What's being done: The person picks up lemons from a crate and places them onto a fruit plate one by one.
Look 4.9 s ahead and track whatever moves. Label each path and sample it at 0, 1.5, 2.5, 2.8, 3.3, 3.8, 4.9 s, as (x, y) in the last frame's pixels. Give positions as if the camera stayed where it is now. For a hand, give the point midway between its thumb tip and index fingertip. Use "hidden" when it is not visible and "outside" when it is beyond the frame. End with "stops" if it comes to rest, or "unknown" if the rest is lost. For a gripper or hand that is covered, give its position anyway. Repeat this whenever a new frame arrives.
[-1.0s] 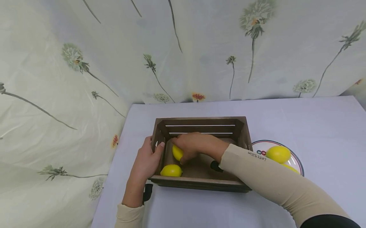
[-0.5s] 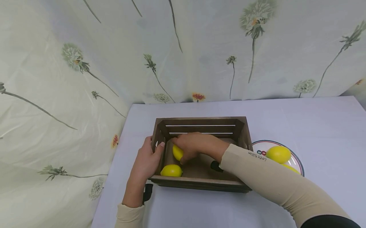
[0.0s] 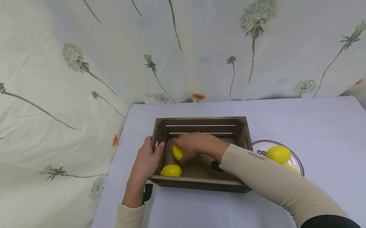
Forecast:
yellow lemon: (178, 152) (179, 152) (179, 152) (179, 152) (176, 150) (172, 147) (170, 141)
right hand: (184, 151) (185, 151) (185, 152) (185, 152) (182, 151) (177, 148) (174, 142)

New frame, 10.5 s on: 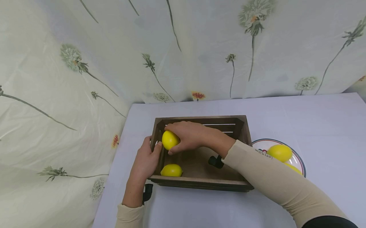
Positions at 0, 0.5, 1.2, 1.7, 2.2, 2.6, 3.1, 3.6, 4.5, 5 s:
yellow lemon: (170, 140) (170, 140) (171, 141) (171, 141) (171, 141) (170, 139) (169, 131) (224, 130) (262, 151) (259, 154)
right hand: (175, 142) (175, 141) (175, 142) (175, 142) (175, 142) (174, 140) (174, 133) (225, 133) (262, 151) (260, 154)

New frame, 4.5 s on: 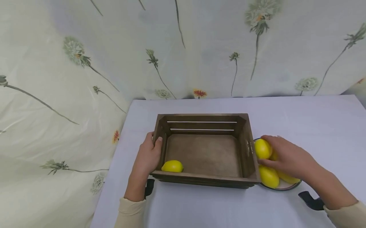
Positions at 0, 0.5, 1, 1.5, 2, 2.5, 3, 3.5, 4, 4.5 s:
yellow lemon: (172, 167) (172, 167) (172, 167) (172, 167) (172, 167) (172, 167) (174, 165) (186, 156) (232, 147) (295, 148)
right hand: (263, 150) (260, 153) (258, 151) (247, 126) (185, 155) (180, 162) (183, 163) (192, 156) (233, 149) (291, 148)

